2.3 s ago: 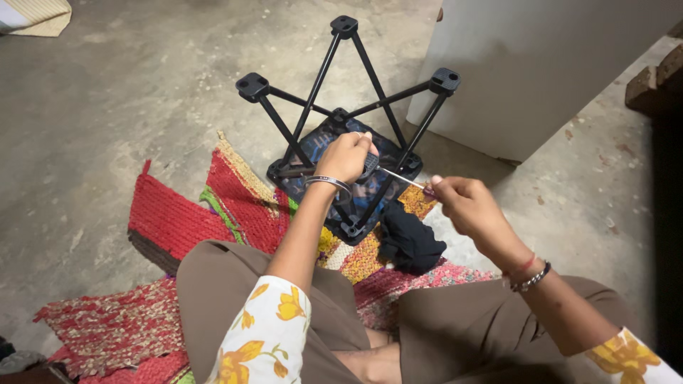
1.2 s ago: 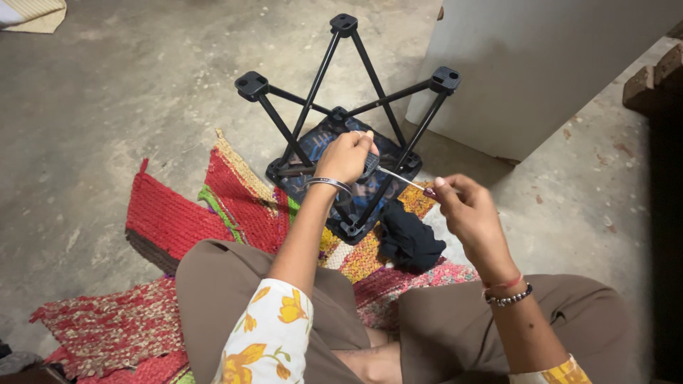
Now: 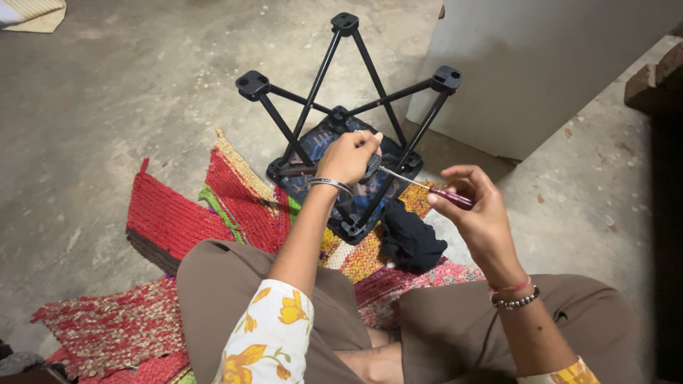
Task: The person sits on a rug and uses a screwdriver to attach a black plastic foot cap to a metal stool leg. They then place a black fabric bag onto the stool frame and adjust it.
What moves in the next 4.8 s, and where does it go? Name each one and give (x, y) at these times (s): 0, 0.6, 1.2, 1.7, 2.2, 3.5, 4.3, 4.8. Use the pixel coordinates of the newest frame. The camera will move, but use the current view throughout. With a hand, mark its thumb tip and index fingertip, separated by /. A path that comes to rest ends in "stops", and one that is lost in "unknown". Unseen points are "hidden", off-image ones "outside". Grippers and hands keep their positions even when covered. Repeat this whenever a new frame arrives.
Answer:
maroon-handled screwdriver: (429, 189) (429, 193) (429, 197) (450, 187) (411, 233) hidden (397, 219) hidden
left hand: (380, 136)/(373, 155) (387, 133)/(373, 163) (389, 136)/(373, 161) (389, 136)/(374, 162) (374, 119)/(378, 161) (354, 112)/(378, 165) stops
right hand: (431, 196)/(442, 178) (446, 180)/(439, 185) (440, 191)/(437, 190) (468, 188)/(470, 184) (407, 168)/(395, 188) (379, 177)/(386, 174) (399, 161)/(389, 179) (382, 178)/(387, 175)

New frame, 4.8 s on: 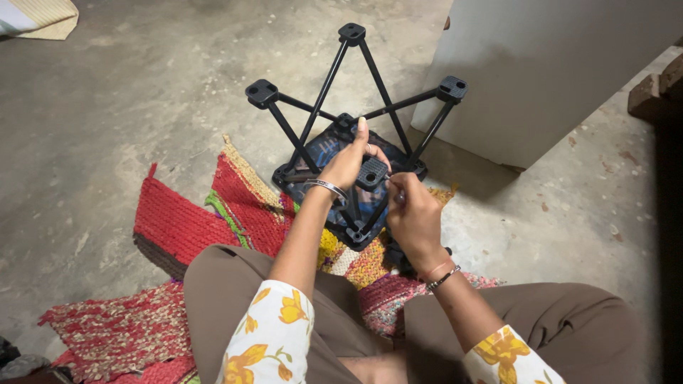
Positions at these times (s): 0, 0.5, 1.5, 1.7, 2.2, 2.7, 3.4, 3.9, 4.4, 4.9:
black folding stool: (351, 149) (351, 149) (363, 143) (363, 144) (342, 143) (333, 147) stops
maroon-handled screwdriver: hidden hidden hidden hidden (466, 222) (475, 219) (433, 206) (407, 217) (404, 220) (389, 222)
small metal screw: (388, 177) (390, 177) (463, 226) (464, 224) (451, 222) stops
left hand: (360, 121)/(384, 170) (365, 120)/(383, 168) (389, 146)/(386, 165) (399, 145)/(386, 155) (392, 148)/(362, 167) (391, 135)/(370, 165) (393, 142)/(391, 174) (388, 145)/(392, 176) stops
right hand: (388, 183)/(393, 180) (387, 176)/(389, 183) (463, 228)/(458, 224) (461, 226)/(462, 223) (454, 217)/(458, 218) (466, 194)/(463, 203) (431, 211)/(438, 201) (403, 220)/(412, 224) (400, 222)/(409, 228) (383, 231)/(390, 222)

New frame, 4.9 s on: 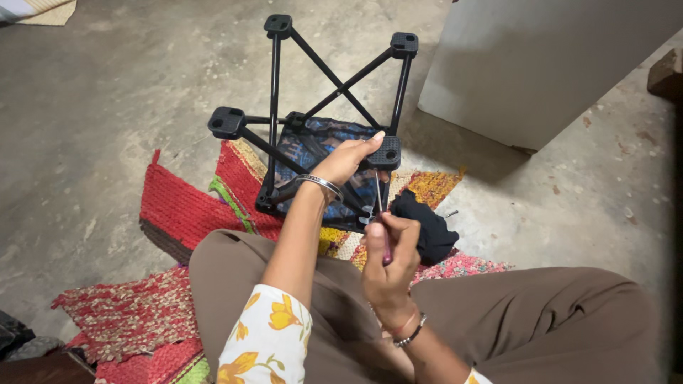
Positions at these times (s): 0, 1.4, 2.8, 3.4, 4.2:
maroon-handled screwdriver: (382, 218) (375, 210) (395, 212) (382, 208) (374, 191)
right hand: (375, 227)/(383, 217) (381, 209)/(359, 199) (404, 204)/(379, 199) (378, 215)/(382, 196) (371, 224)/(375, 211)

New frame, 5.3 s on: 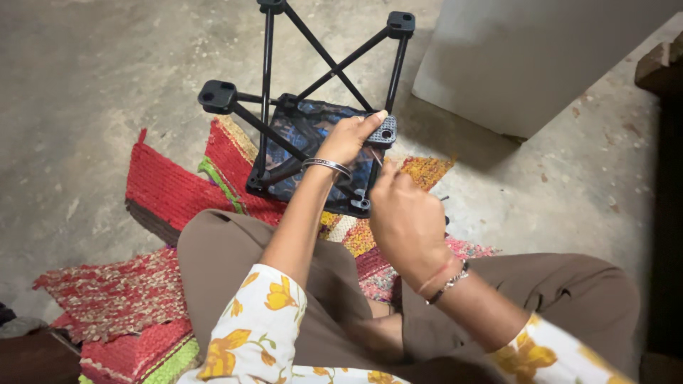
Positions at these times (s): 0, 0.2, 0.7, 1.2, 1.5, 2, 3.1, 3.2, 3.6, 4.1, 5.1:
maroon-handled screwdriver: (383, 166) (379, 165) (377, 183) (383, 173) (385, 172) (381, 189) (387, 178) (389, 178) (385, 201) (391, 182) (391, 192)
right hand: (387, 190)/(394, 167) (385, 183)/(392, 179) (382, 183)/(369, 172) (386, 201)/(384, 167) (389, 191)/(387, 166) (387, 186)/(378, 190) (390, 198)/(389, 171) (395, 203)/(395, 174) (392, 199)/(373, 188) (398, 207)/(395, 179) (392, 199)/(395, 195)

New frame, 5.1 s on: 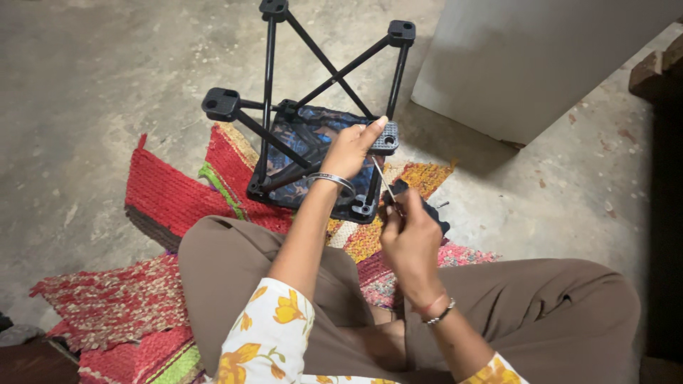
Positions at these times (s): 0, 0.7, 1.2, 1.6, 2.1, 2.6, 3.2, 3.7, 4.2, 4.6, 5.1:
maroon-handled screwdriver: (393, 199) (391, 201) (392, 202) (388, 199) (391, 196) (388, 194) (394, 199) (380, 206) (383, 207) (379, 207) (375, 203)
right hand: (394, 206)/(397, 202) (390, 206)/(385, 204) (383, 204)/(376, 200) (387, 201)/(378, 201) (383, 194)/(377, 198) (385, 201)/(394, 198) (400, 186)/(377, 188) (386, 198)/(364, 193) (387, 206)/(369, 196) (378, 207)/(366, 199) (373, 204)/(362, 196)

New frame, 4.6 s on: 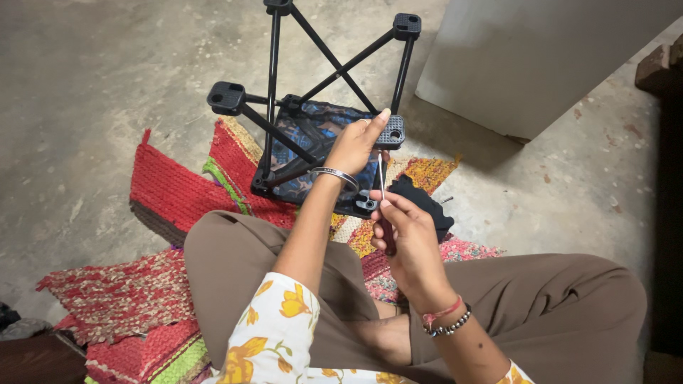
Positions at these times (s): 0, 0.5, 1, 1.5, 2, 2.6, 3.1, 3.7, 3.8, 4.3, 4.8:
maroon-handled screwdriver: (384, 203) (381, 199) (393, 197) (393, 199) (390, 198) (440, 151) (419, 141) stops
left hand: (386, 112)/(390, 141) (387, 113)/(390, 140) (385, 112)/(389, 140) (386, 112)/(391, 140) (386, 114)/(389, 140) (381, 168)/(367, 162) (376, 146)/(376, 153) (357, 145)/(382, 161) (379, 145)/(379, 157) (380, 141)/(384, 156) (357, 143)/(385, 165)
right hand: (383, 203)/(371, 195) (378, 200)/(367, 192) (381, 195)/(379, 195) (383, 195)/(380, 188) (384, 198)/(381, 194) (427, 143)/(416, 143) (405, 125)/(404, 136) stops

